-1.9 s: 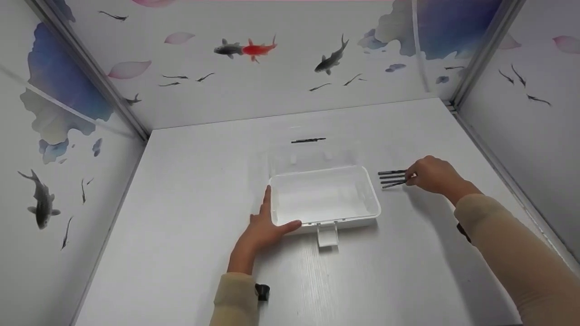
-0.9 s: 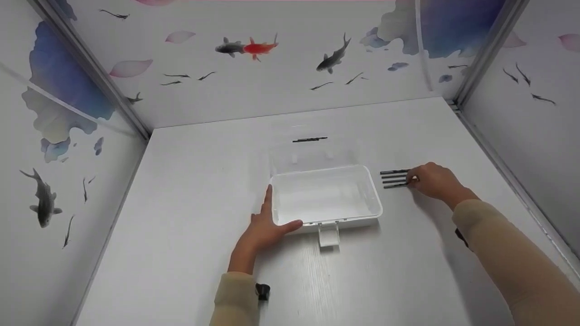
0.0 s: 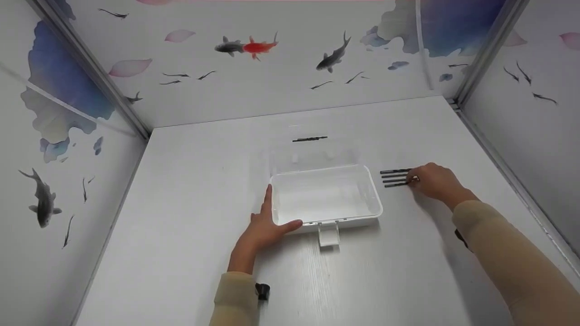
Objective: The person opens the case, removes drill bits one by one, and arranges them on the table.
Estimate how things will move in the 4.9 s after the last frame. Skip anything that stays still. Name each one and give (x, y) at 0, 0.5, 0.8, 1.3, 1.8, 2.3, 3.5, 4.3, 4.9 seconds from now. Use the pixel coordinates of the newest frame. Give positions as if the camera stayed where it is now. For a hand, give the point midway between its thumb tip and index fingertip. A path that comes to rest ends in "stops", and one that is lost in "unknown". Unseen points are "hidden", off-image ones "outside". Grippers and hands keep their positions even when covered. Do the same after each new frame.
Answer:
right hand: (412, 186) (414, 183) (419, 177) (428, 159) (418, 142) (387, 137) (331, 140) stops

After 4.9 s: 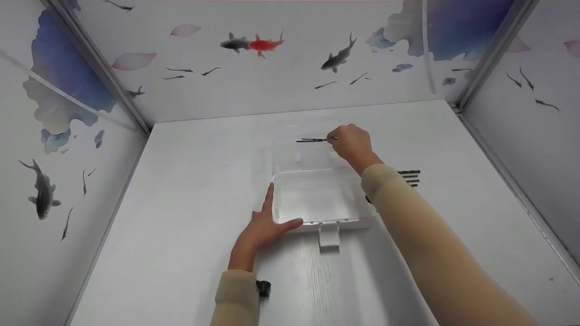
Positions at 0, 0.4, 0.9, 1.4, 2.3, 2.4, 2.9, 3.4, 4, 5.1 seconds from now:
dark metal drill bit: (316, 139) (316, 139) (315, 139) (320, 135) (338, 129) (342, 129) (353, 138) (369, 151) (386, 166) (389, 178)
right hand: (333, 142) (333, 141) (332, 142) (336, 140) (357, 134) (361, 134) (372, 142) (387, 154) (402, 169) (405, 181)

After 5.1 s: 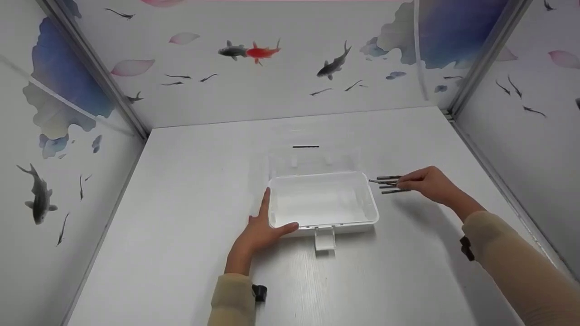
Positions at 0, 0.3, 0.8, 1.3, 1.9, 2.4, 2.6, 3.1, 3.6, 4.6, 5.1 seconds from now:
dark metal drill bit: (383, 182) (384, 187) (386, 192) (394, 197) stops
right hand: (399, 186) (399, 189) (402, 195) (409, 200) (415, 198) (412, 197) (412, 197) (413, 198) (413, 197) (406, 148) (375, 138)

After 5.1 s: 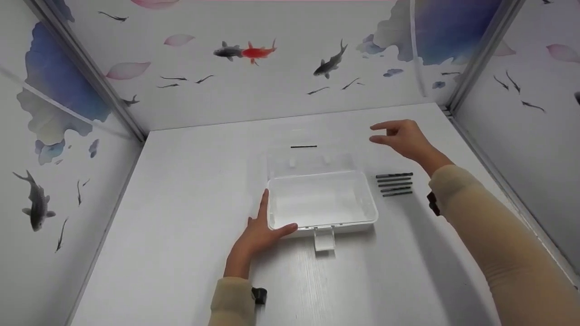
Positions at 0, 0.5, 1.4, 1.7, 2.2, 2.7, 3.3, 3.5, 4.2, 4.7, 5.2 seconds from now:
thin dark drill bit: (304, 147) (304, 147) (304, 147) (303, 146) (304, 148) (305, 148) (308, 144) (313, 135) (319, 124) (323, 121) (333, 137)
right hand: (373, 136) (339, 136) (319, 146) (319, 149) (320, 151) (322, 151) (324, 145) (329, 138) (337, 125) (342, 122) (353, 138)

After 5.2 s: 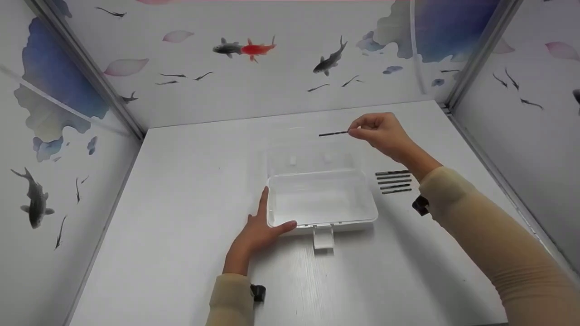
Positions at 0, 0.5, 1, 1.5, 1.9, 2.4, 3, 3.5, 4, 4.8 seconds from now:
thin dark drill bit: (333, 133) (358, 148) (375, 167) (387, 177) (392, 185) (396, 191) (396, 195) stops
right hand: (353, 134) (376, 149) (391, 167) (403, 178) (408, 185) (410, 191) (411, 193) stops

